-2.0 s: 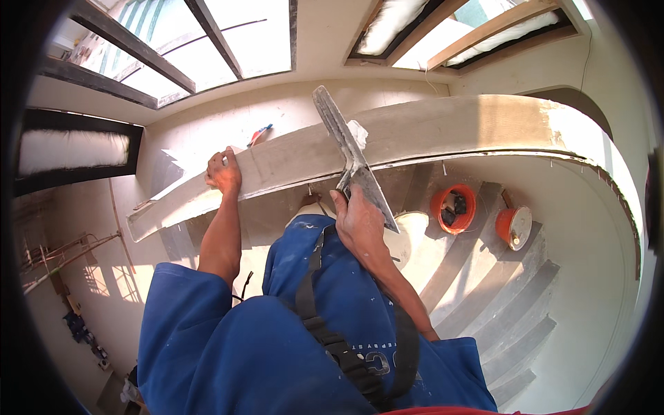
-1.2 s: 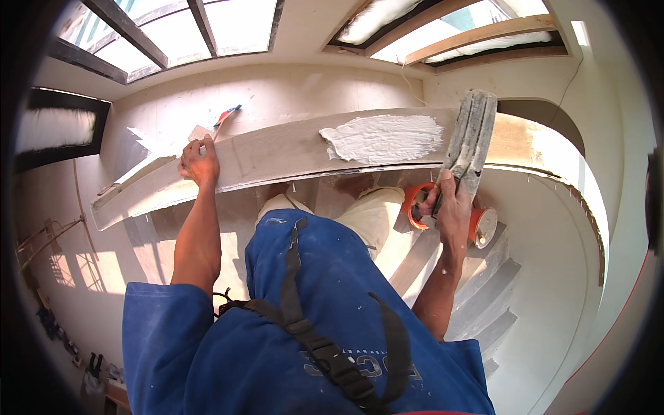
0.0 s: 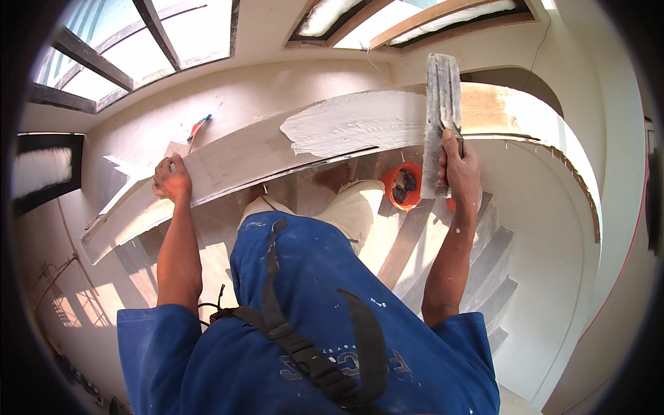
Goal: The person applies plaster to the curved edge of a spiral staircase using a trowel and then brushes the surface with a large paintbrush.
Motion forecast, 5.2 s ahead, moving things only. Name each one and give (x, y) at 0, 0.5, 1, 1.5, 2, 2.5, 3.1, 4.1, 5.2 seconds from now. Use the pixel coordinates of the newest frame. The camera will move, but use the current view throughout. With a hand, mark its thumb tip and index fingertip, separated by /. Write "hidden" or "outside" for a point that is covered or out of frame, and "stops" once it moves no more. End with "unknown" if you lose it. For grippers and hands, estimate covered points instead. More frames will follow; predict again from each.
long rectangular steel finishing trowel: (442, 127) (493, 133) (388, 139) (319, 157) (468, 138) (460, 145) (280, 197) (477, 131) (482, 134)
right hand: (447, 131)/(446, 150) (502, 128)/(500, 144) (398, 140)/(408, 155) (309, 176)/(330, 184) (466, 140)/(471, 157) (455, 141)/(460, 155) (297, 193)/(313, 198) (477, 127)/(476, 143) (478, 133)/(485, 145)

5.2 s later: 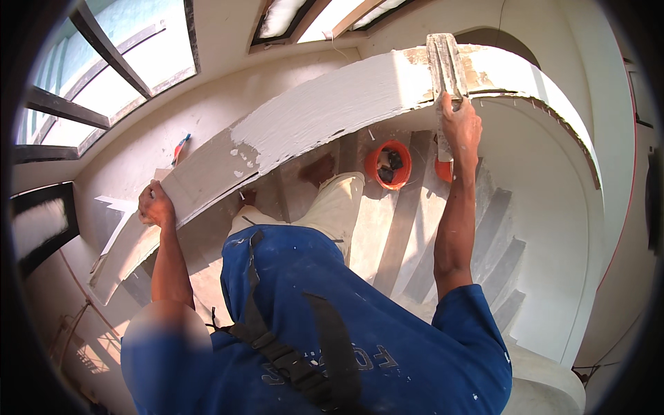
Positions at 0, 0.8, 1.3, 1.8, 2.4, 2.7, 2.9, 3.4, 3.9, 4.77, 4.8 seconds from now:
long rectangular steel finishing trowel: (448, 95) (346, 127) (435, 84) (457, 95) (295, 167) (333, 142) (292, 166) (391, 110) (415, 95) (366, 129) (376, 119)
right hand: (443, 95)/(455, 106) (363, 134)/(375, 140) (434, 97)/(449, 107) (458, 96)/(469, 107) (309, 174)/(325, 175) (330, 158)/(339, 161) (298, 176)/(307, 172) (391, 120)/(407, 123) (438, 101)/(447, 110) (369, 143)/(383, 143) (385, 132)/(398, 135)

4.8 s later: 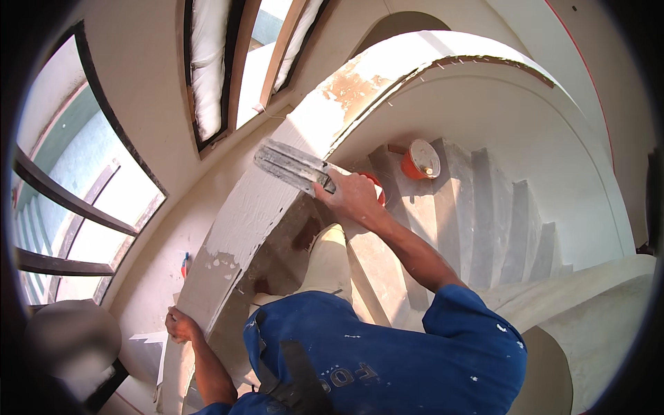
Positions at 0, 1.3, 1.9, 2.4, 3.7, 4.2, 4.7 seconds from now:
long rectangular steel finishing trowel: (309, 178) (357, 236) (365, 205) (397, 183) (400, 171) (442, 146) (446, 127)
small wooden-handled scoop trowel: (427, 168) (427, 168) (425, 168) (424, 168) (425, 166) (468, 155) (460, 170)
left hand: (170, 307)/(172, 312) (350, 259)/(340, 258) (367, 217)/(357, 217) (401, 188)/(391, 192) (402, 168)/(396, 180) (440, 137)/(442, 149) (444, 126)/(445, 134)
right hand: (320, 185)/(335, 179) (353, 271)/(358, 261) (434, 179)/(434, 187) (423, 166)/(421, 175) (423, 175)/(420, 175) (465, 185)/(463, 182) (459, 201)/(472, 189)

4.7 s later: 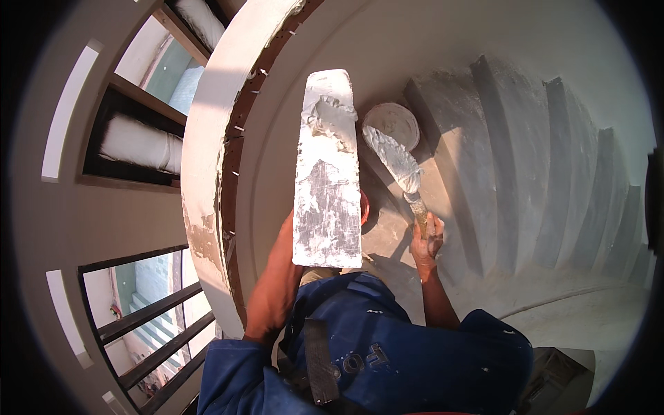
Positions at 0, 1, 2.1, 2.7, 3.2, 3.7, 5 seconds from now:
long rectangular steel finishing trowel: (328, 171) (235, 287) (212, 186) (204, 197) (220, 276) (234, 293) (215, 238)
small wooden-handled scoop trowel: (405, 182) (387, 156) stops
left hand: (319, 180)/(334, 178) (236, 291)/(237, 276) (279, 343)/(281, 344) (278, 316)/(279, 313) (306, 317)/(308, 316) (310, 326)/(313, 326) (311, 320)/(314, 319)
right hand: (417, 223)/(427, 209) (291, 310)/(274, 311) (209, 196)/(232, 192) (201, 199)/(225, 202) (218, 273)/(237, 275) (240, 311)/(255, 298) (209, 231)/(233, 235)

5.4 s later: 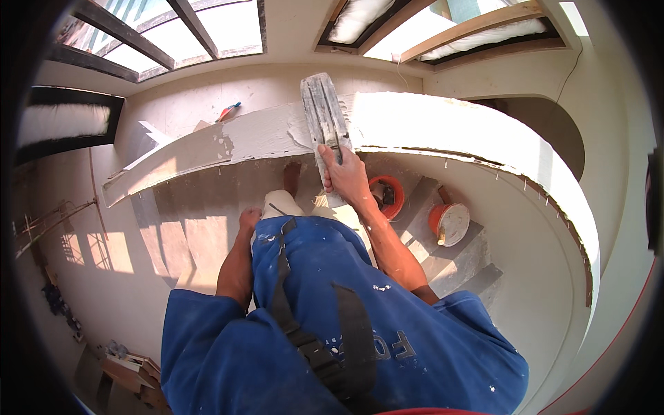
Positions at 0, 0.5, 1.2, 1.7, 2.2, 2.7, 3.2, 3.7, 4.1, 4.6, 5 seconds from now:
long rectangular steel finishing trowel: (328, 133) (334, 141) (468, 144) (497, 151) (334, 163) (532, 180) (536, 177) (483, 150) (325, 141) (404, 141) (345, 146)
left hand: (258, 210)/(260, 212) (253, 214)/(254, 215) (259, 206)/(259, 210) (258, 201)/(259, 203) (259, 199)/(261, 205) (256, 195)/(258, 203) (252, 199)/(254, 203) (254, 200)/(252, 203) (258, 207)/(260, 213) (254, 222)/(255, 225) (268, 243)/(270, 244)
right hand: (319, 148)/(324, 164) (316, 153)/(328, 162) (481, 146)/(484, 161) (510, 152)/(501, 169) (332, 171)/(348, 174) (533, 177)/(536, 190) (540, 175)/(542, 188) (496, 150)/(490, 168) (322, 146)/(333, 154) (407, 141)/(400, 155) (350, 143)/(350, 160)

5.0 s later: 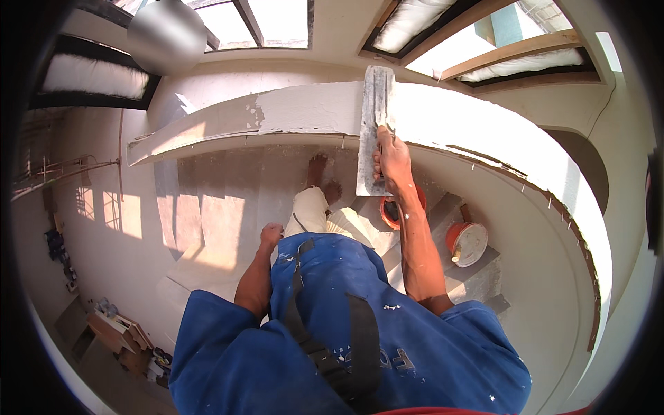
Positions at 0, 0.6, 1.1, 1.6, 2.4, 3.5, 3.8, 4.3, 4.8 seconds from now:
long rectangular steel finishing trowel: (377, 131) (277, 121) (271, 118) (419, 128) (452, 147) (577, 212) (566, 200) (578, 227) (460, 163)
left hand: (280, 226)/(281, 228) (287, 279)/(291, 281) (281, 267)/(284, 267) (280, 234)/(282, 235) (276, 222)/(276, 224) (280, 191)/(280, 194) (292, 186)/(291, 189) (290, 197)/(288, 196) (301, 185)/(300, 190)
right hand: (382, 129)/(379, 147) (260, 121)/(267, 130) (249, 121)/(257, 129) (407, 119)/(407, 133) (454, 145)/(449, 157) (582, 195)/(573, 208) (574, 203)/(572, 218) (589, 225)/(576, 238) (472, 161)/(477, 171)

